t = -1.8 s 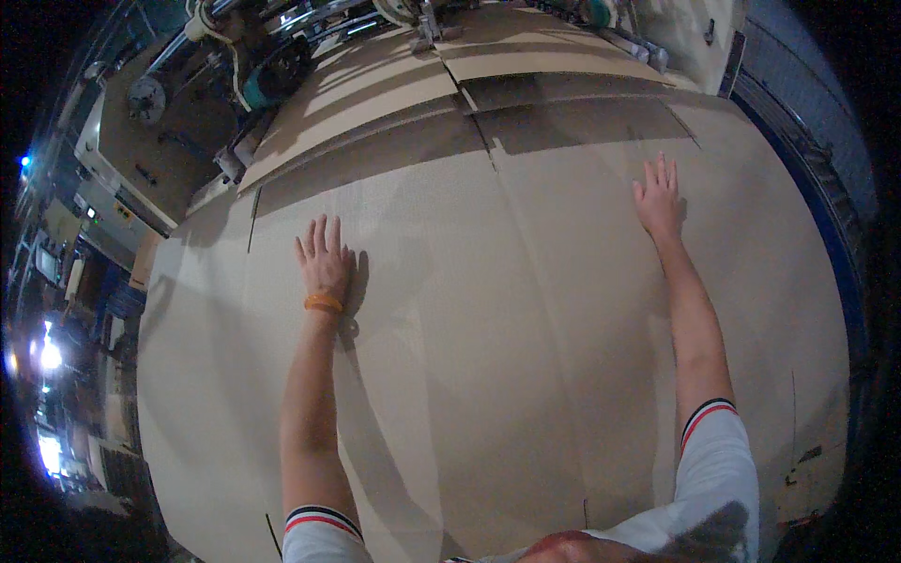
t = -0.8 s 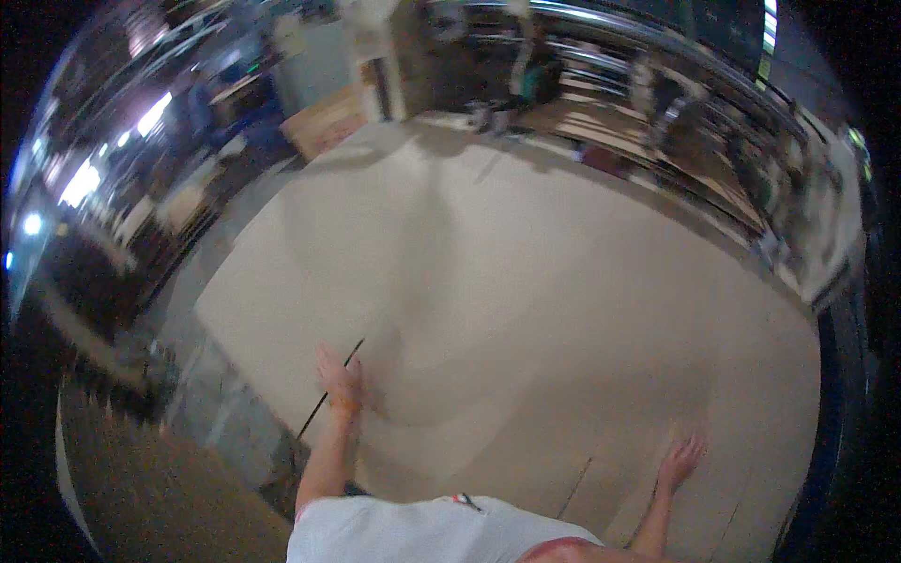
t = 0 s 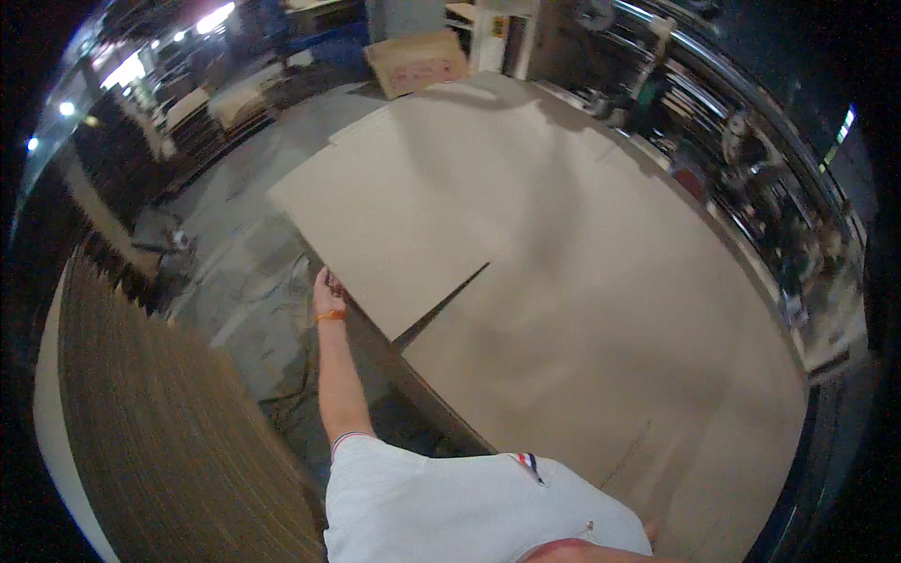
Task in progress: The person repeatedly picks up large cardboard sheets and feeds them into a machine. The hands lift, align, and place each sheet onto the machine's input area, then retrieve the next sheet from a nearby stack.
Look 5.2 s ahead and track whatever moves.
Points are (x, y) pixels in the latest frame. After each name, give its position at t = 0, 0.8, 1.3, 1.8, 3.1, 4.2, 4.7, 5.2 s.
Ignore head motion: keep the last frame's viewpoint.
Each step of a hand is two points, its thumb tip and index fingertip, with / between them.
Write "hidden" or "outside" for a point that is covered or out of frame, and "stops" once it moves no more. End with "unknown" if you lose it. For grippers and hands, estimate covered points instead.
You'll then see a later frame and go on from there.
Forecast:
large slotted cardboard sheet: (648, 310) (709, 375) (679, 338) (690, 334) (737, 360) (720, 339) (723, 316) (747, 283)
left hand: (323, 266)/(329, 264) (480, 384)/(503, 348) (475, 375)/(492, 359) (466, 348)/(466, 320) (457, 245)/(464, 227) (554, 387)/(574, 381) (539, 382)/(560, 371) (602, 320)/(622, 311)
right hand: (655, 501)/(663, 512) (759, 367)/(733, 354) (700, 261)/(690, 261) (707, 364)/(698, 359) (714, 541)/(726, 536) (672, 490)/(688, 472) (642, 475)/(650, 457) (702, 423)/(709, 405)

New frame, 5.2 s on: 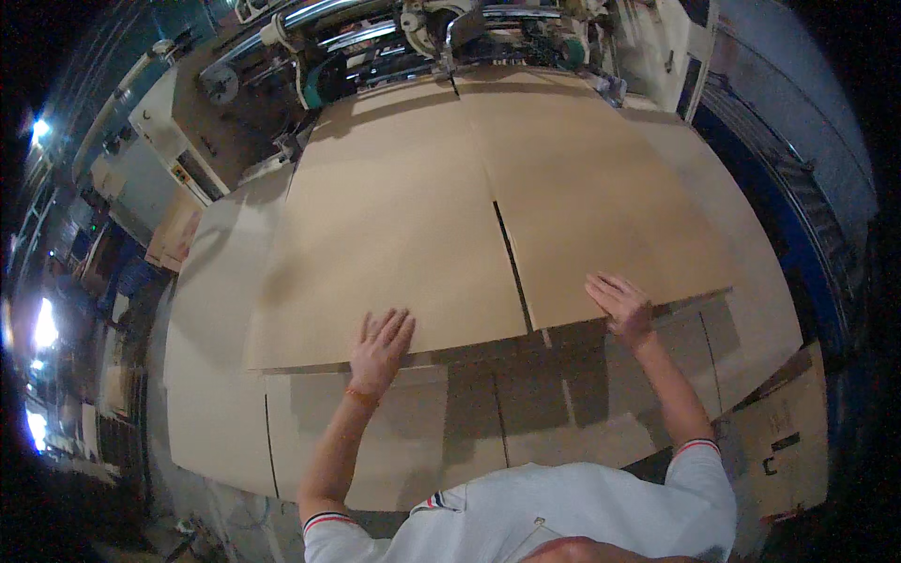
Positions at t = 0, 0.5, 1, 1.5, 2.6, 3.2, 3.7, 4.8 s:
large slotted cardboard sheet: (487, 176) (485, 186) (481, 174) (476, 173) (465, 115) (457, 103) (431, 89) (431, 89)
large slotted cardboard sheet: (472, 401) (472, 401) (472, 401) (472, 401) (472, 401) (472, 401) (472, 401) (406, 291)
left hand: (409, 345)/(414, 323) (397, 379)/(389, 349) (383, 363)/(380, 338) (356, 319)/(361, 306) (362, 204)/(371, 187) (373, 222)/(376, 197) (431, 328)/(431, 303) (230, 474)/(233, 471)
right hand: (606, 313)/(593, 294) (609, 339)/(606, 314) (606, 317)/(604, 303) (602, 292)/(596, 283) (564, 169)/(553, 156) (511, 180)/(503, 165) (529, 253)/(526, 238) (604, 369)/(608, 352)

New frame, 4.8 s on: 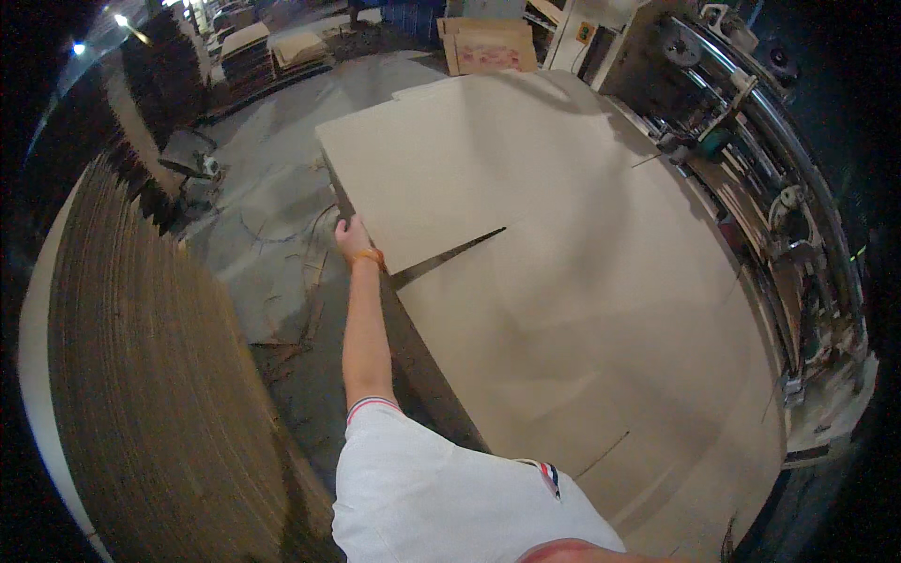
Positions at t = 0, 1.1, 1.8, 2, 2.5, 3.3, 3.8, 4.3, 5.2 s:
large slotted cardboard sheet: (648, 324) (665, 392) (691, 399) (692, 388) (705, 405) (718, 427) (731, 457) (736, 412) (706, 365)
left hand: (366, 210)/(364, 210) (487, 378)/(524, 367) (452, 292)/(454, 269) (421, 228)/(425, 210) (419, 70)/(415, 62) (446, 121)/(441, 104) (473, 145)/(474, 127) (540, 213)/(544, 203) (548, 397)/(568, 396)
right hand: (630, 502)/(641, 498) (765, 325)/(744, 316) (676, 511)/(674, 515) outside outside outside outside outside (611, 533)/(628, 517)

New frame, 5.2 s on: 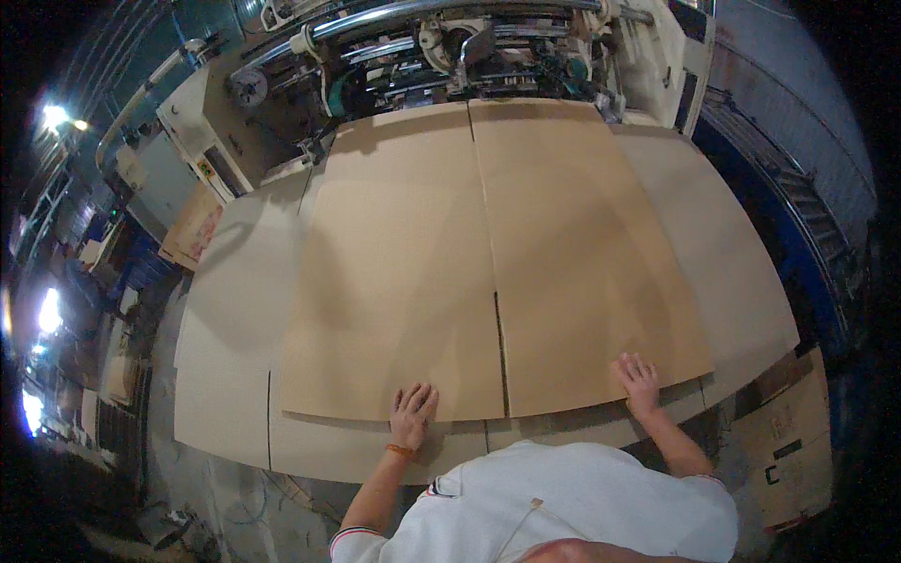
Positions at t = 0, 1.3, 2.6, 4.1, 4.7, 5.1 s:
large slotted cardboard sheet: (489, 232) (492, 158) (485, 141) (429, 110) stops
large slotted cardboard sheet: (232, 317) (232, 317) (232, 317) (232, 317) (232, 317) (285, 366)
left hand: (428, 410)/(436, 393) (378, 360)/(390, 342) (384, 273)/(385, 263) (306, 421)/(282, 431) (269, 435)/(253, 449) (234, 439)/(241, 438)
right hand: (628, 384)/(617, 365) (614, 342)/(618, 321) (603, 247)/(599, 235) (574, 344)/(570, 332) (612, 348)/(619, 338) (608, 342)/(614, 334)

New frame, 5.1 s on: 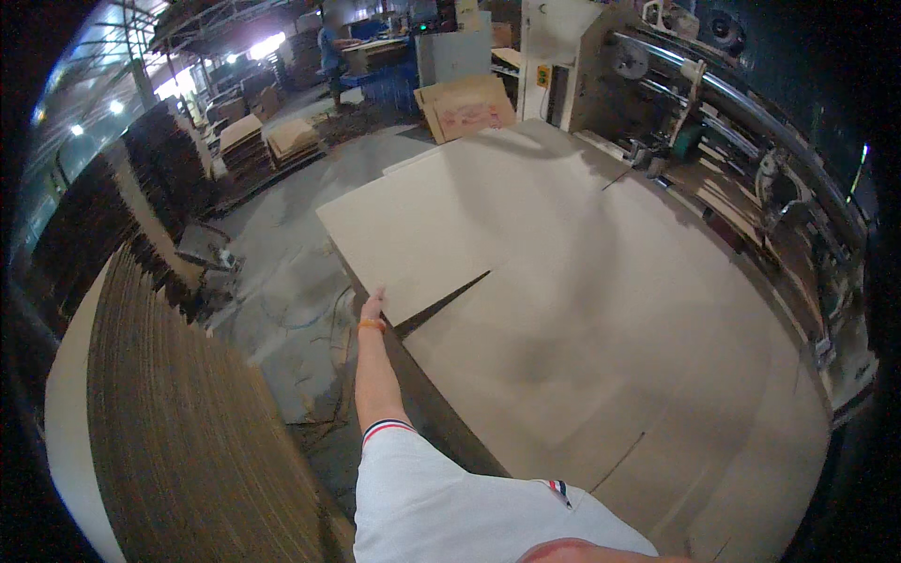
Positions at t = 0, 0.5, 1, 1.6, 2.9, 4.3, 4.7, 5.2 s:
large slotted cardboard sheet: (655, 338) (675, 345) (658, 366) (654, 359) (658, 369) (661, 356) (660, 352) (654, 350)
left hand: (381, 281)/(386, 286) (410, 282)/(402, 287) (469, 386)/(488, 364) (477, 395)/(487, 380) (401, 297)/(403, 278) (420, 201)/(421, 192) (423, 196)/(428, 182) (455, 236)/(455, 229)
right hand: (678, 506)/(683, 506) (691, 501)/(690, 497) (760, 332)/(731, 323) (730, 319)/(710, 313) outside outside outside outside

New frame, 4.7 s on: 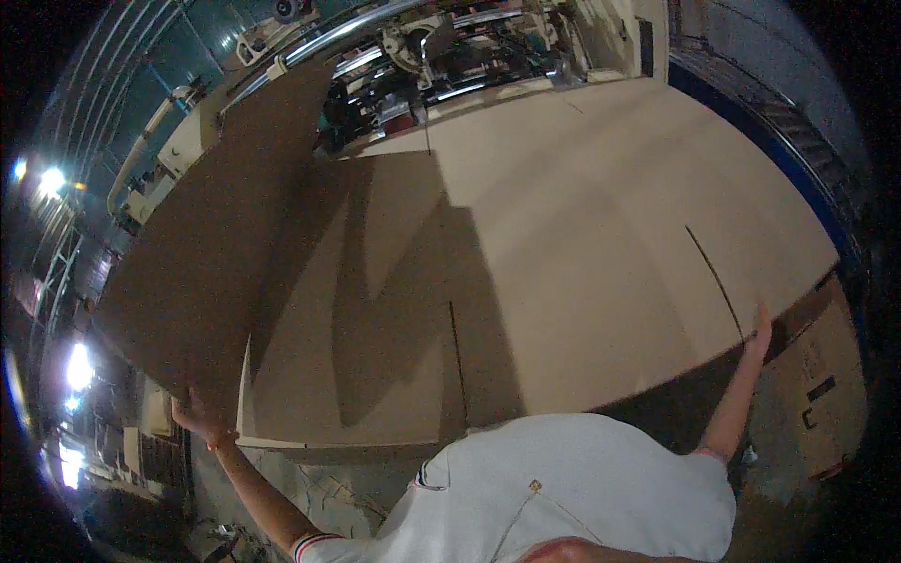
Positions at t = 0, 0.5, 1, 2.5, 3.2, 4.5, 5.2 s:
large slotted cardboard sheet: (448, 246) (434, 249) (423, 236) (462, 174) (458, 144) (463, 150) (460, 138)
left hand: (191, 380)/(187, 370) (246, 367)/(243, 364) (249, 367)/(247, 361) (403, 339)/(407, 320) (399, 280)/(401, 263) (397, 300)/(398, 284) (400, 261)/(402, 244)
right hand: (760, 303)/(755, 296) (735, 368)/(734, 361) (775, 322)/(781, 314) (613, 281)/(598, 268) (591, 271)/(594, 247) (600, 266)/(600, 242) (582, 197)/(574, 188)

